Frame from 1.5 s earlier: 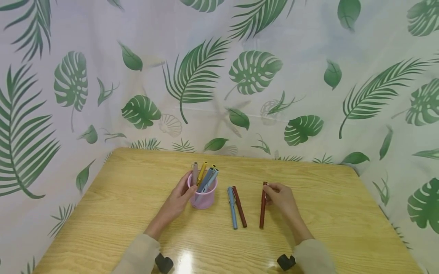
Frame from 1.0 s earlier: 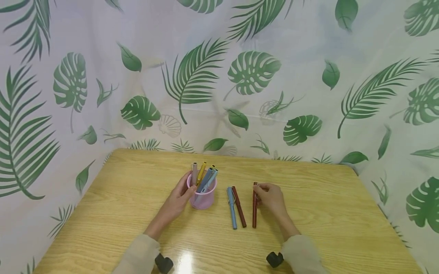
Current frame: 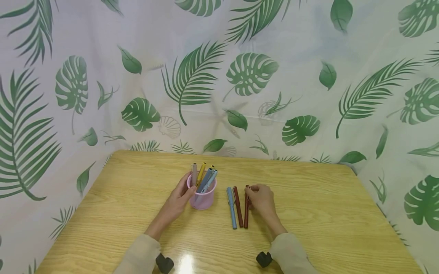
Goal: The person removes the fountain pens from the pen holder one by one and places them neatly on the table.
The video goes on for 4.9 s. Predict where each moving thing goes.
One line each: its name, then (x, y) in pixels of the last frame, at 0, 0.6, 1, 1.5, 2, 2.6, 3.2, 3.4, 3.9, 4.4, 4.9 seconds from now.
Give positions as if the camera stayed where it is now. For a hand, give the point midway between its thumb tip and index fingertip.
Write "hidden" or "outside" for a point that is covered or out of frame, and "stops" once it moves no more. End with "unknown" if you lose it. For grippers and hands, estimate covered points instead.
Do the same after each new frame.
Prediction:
light blue fountain pen: (209, 185) (209, 185) (209, 185) (209, 185) (208, 184) (211, 182) (223, 176) (228, 175) (263, 171) (293, 177) (293, 185)
right hand: (252, 185) (250, 183) (238, 178) (226, 173) (220, 171) (223, 170) (237, 164) (244, 164) (277, 159) (301, 162) (299, 167)

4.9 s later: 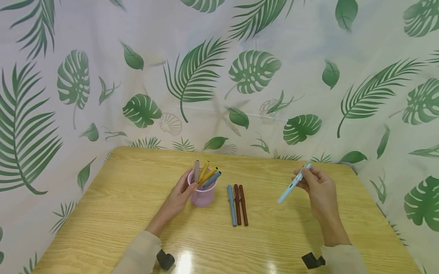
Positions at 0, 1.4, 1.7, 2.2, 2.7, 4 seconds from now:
light blue fountain pen: (294, 183) (270, 198) (266, 201) (260, 203) (255, 205) (249, 207)
right hand: (300, 166) (275, 177) (271, 179) (265, 182) (260, 185) (256, 182)

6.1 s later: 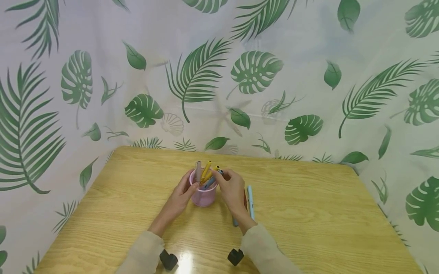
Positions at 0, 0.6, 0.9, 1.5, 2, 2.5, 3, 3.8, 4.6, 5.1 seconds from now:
slate blue fountain pen: (211, 180) (234, 172) (254, 173) (293, 178) (305, 186) (299, 190) (288, 197) (276, 204) (267, 207) (264, 208)
right hand: (222, 170) (250, 160) (271, 160) (308, 162) (315, 167) (306, 171) (292, 176) (279, 179) (270, 180) (264, 180)

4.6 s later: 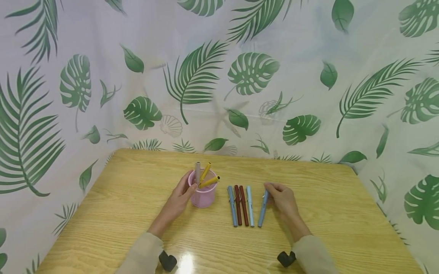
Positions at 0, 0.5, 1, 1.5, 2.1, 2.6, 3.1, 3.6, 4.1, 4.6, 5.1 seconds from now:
yellow fountain pen: (209, 182) (209, 182) (209, 182) (209, 182) (209, 182) (209, 182) (209, 183) (211, 182) (221, 177) (246, 172) (282, 178)
right hand: (268, 180) (263, 181) (262, 182) (266, 183) (248, 177) (231, 175) (222, 175) (223, 173) (236, 166) (261, 160) (294, 163)

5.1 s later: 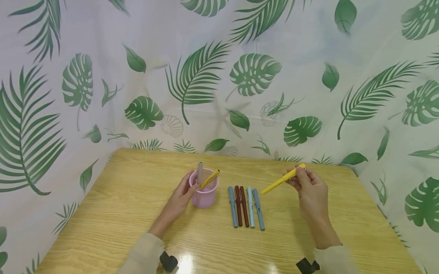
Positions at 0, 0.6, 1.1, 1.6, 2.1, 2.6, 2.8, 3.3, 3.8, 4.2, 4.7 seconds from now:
yellow fountain pen: (283, 179) (309, 189) (309, 194) (298, 200) (287, 204) (277, 207) (274, 208) (270, 209) (268, 209) (266, 209) (263, 206)
right hand: (295, 164) (317, 170) (313, 173) (300, 178) (290, 182) (280, 185) (277, 186) (273, 187) (270, 186) stops

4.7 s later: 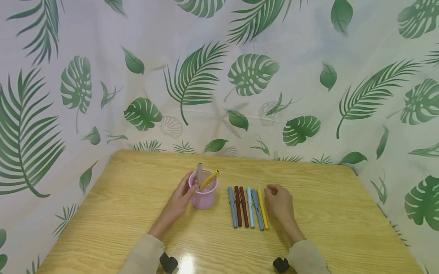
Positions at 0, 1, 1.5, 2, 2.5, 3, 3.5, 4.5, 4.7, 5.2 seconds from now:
yellow fountain pen: (209, 180) (209, 180) (209, 180) (208, 180) (214, 178) (230, 172) (260, 171) (305, 190) (307, 191) (304, 195)
right hand: (270, 184) (240, 172) (226, 171) (220, 171) (225, 169) (246, 161) (274, 161) (314, 175) (315, 175) (308, 178)

